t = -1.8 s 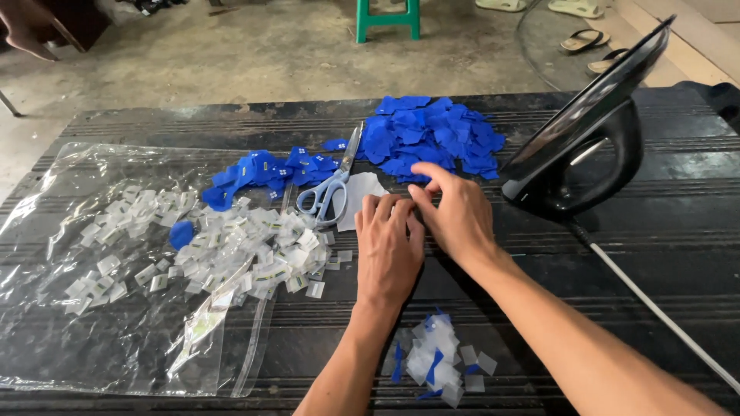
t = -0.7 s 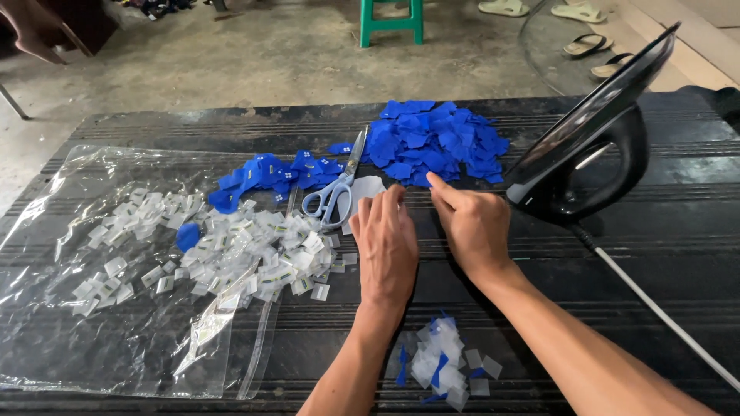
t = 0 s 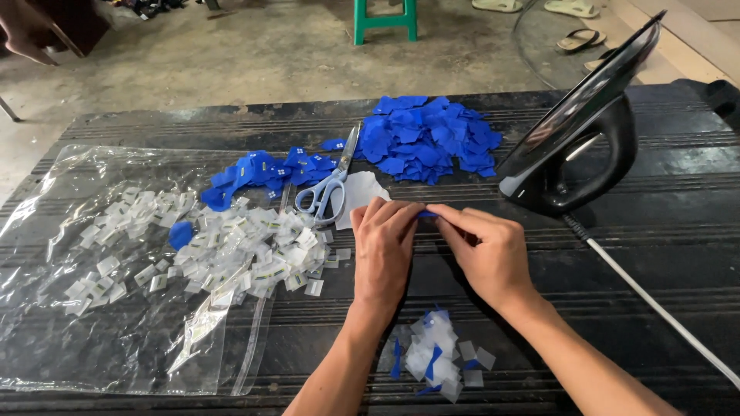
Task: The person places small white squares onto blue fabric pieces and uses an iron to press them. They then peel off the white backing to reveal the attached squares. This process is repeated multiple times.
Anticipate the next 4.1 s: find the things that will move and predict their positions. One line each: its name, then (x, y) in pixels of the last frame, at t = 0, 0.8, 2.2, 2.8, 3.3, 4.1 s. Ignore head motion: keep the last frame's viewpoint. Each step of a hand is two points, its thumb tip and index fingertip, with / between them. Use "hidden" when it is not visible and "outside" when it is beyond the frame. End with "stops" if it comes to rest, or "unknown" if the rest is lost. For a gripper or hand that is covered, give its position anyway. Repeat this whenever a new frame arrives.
small blue fabric piece: (427, 214) (446, 208) (441, 217) (439, 217) (428, 208) (436, 217)
left hand: (419, 215)/(427, 206) (424, 210)/(428, 200) (452, 328)/(462, 313) (448, 236)/(451, 208) (422, 214)/(419, 182) (432, 229)/(435, 225)
right hand: (437, 220)/(428, 208) (453, 212)/(450, 212) (449, 220)/(449, 222) (442, 212)/(443, 215) (452, 212)/(442, 200) (447, 217)/(445, 210)

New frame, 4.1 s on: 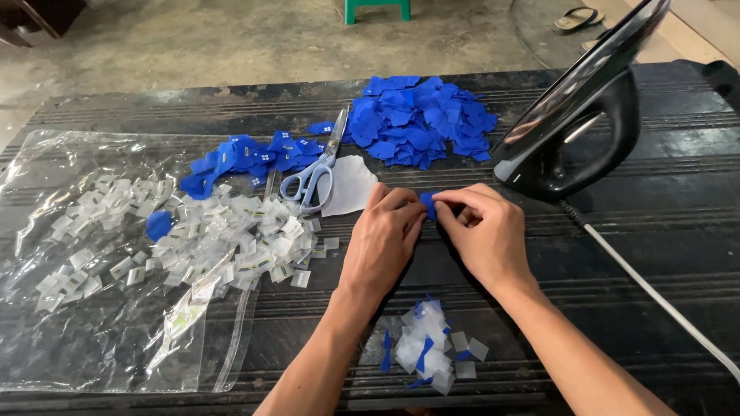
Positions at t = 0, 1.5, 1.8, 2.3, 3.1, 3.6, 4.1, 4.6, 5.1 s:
small white transfer square: hidden hidden hidden hidden hidden hidden (415, 180) (435, 182) (434, 197)
left hand: (423, 217)/(426, 213) (291, 227)/(287, 219) (291, 231)/(290, 226) (287, 226)/(288, 221) (327, 226)/(328, 221) (305, 221)/(306, 218) (411, 180)/(414, 174) (432, 180)/(431, 173) (429, 198)/(430, 191)

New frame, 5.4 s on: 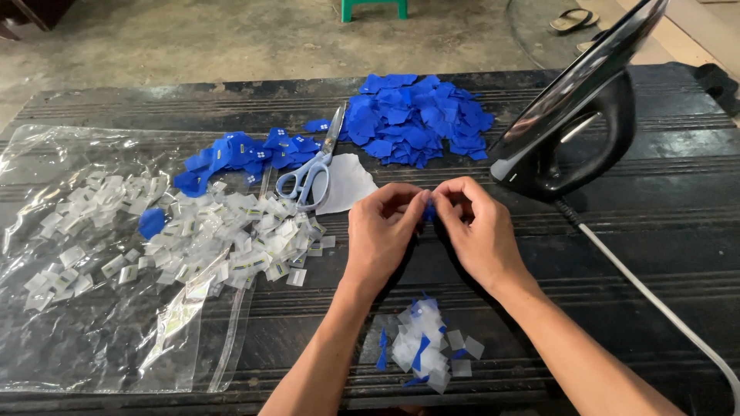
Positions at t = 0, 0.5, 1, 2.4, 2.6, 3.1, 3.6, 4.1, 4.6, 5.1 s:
left hand: (425, 195)/(426, 192) (419, 193)/(423, 198) (416, 194)/(422, 199) (420, 217)/(417, 212) (419, 216)/(416, 212) (420, 217)/(417, 212) (420, 217)/(416, 212) (419, 216)/(416, 213) (408, 205)/(406, 202) (375, 211)/(361, 184)
right hand: (438, 197)/(433, 198) (427, 209)/(428, 192) (427, 208)/(429, 197) (427, 204)/(428, 193) (429, 202)/(428, 186) (423, 199)/(423, 182) (424, 200)/(424, 181) (434, 190)/(431, 179) (445, 192)/(439, 184) (430, 214)/(431, 199)

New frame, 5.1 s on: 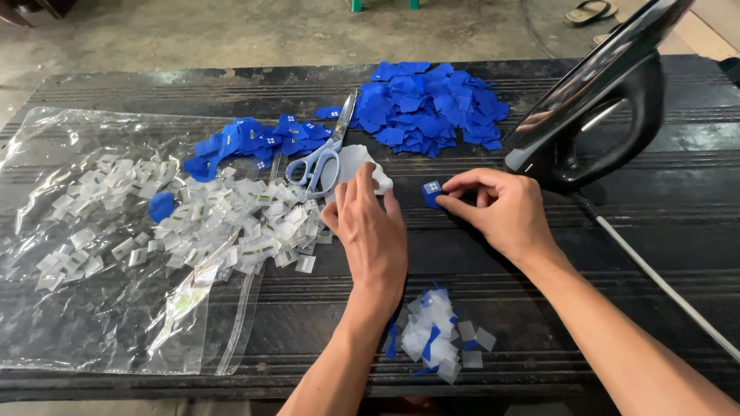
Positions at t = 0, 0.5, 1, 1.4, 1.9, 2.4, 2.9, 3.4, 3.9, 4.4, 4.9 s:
black clothes iron: (595, 104) (595, 104) (595, 104) (595, 104) (595, 104) (595, 104) (595, 104) (595, 104) (595, 97) (569, 152) (547, 163)
white pressing sheet: (361, 171) (373, 172) (426, 177) (435, 183) (442, 183) stops
left hand: (387, 198)/(374, 170) (404, 179)/(389, 151) (452, 197)/(453, 164) (449, 185)/(440, 152) (452, 199)/(421, 164) (447, 208)/(417, 177) (435, 204)/(416, 180) (435, 205)/(416, 180) (438, 209)/(415, 177) (444, 215)/(415, 177) (445, 216)/(416, 175)
right hand: (444, 201)/(444, 186) (447, 175)/(448, 187) (456, 161)/(452, 197) (459, 173)/(461, 192) (468, 173)/(465, 186) (459, 182)/(458, 176) (450, 190)/(452, 182) (524, 167)/(513, 177) (642, 95)/(630, 118) (513, 120)/(551, 131) (486, 149)/(533, 148)

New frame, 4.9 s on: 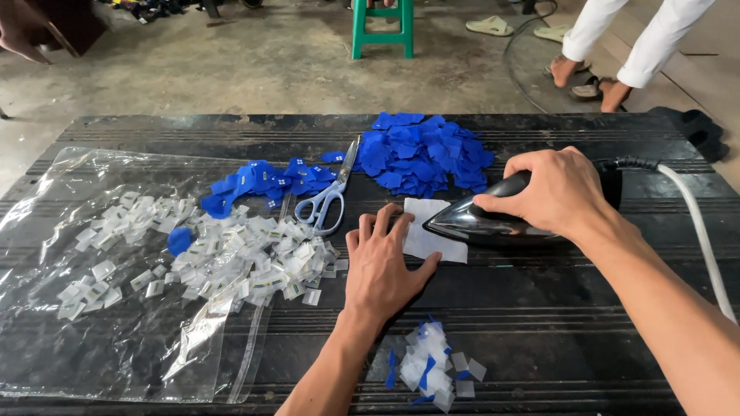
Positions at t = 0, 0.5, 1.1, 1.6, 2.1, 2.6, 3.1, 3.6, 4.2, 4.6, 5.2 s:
black clothes iron: (526, 210) (523, 211) (523, 211) (528, 217) (541, 203) (563, 143) (582, 152) stops
white pressing sheet: (434, 230) (434, 230) (434, 230) (434, 230) (434, 230) (434, 230) (434, 230) (434, 230) (431, 223) (422, 218) (380, 212)
left hand: (439, 255)/(412, 218) (439, 256)/(412, 220) (439, 255)/(413, 220) (438, 255)/(412, 220) (439, 256)/(412, 221) (438, 255)/(412, 222) (438, 255)/(410, 224) (444, 267)/(438, 242) (432, 244)/(431, 243) (420, 232)/(417, 233) (386, 236)/(390, 240)
right hand: (473, 198)/(513, 198) (473, 201)/(509, 200) (471, 195)/(509, 196) (475, 199)/(516, 204) (500, 173)/(530, 173) (616, 112)/(605, 135) (638, 141)/(621, 159) (540, 197)/(550, 203) (479, 228)/(476, 225) (451, 237)/(441, 236) (440, 245)/(429, 246)

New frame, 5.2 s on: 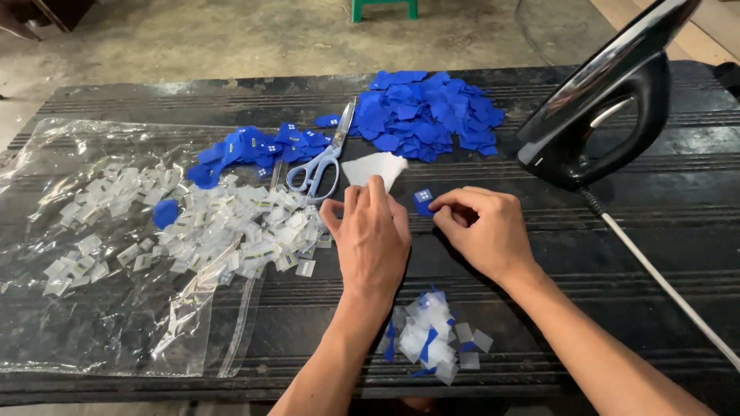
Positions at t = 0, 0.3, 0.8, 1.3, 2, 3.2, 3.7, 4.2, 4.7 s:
white pressing sheet: (375, 172) (368, 177) (355, 181) stops
small blue fabric piece: (423, 205) (423, 204) (423, 203) (422, 203) (425, 202) (433, 191) (433, 194) stops
small white transfer square: (423, 195) (423, 196) (423, 195) (424, 195) (425, 196) (435, 183) stops
left hand: (383, 200)/(387, 204) (388, 198)/(364, 181) (390, 197)/(359, 173) (428, 216)/(416, 197) (424, 209)/(430, 186) (424, 197)/(413, 171) stops
right hand: (443, 208)/(431, 210) (444, 208)/(429, 210) (442, 208)/(429, 210) (433, 202)/(435, 185) (435, 206)/(431, 190) (433, 194)/(441, 190) (433, 194)/(439, 189) stops

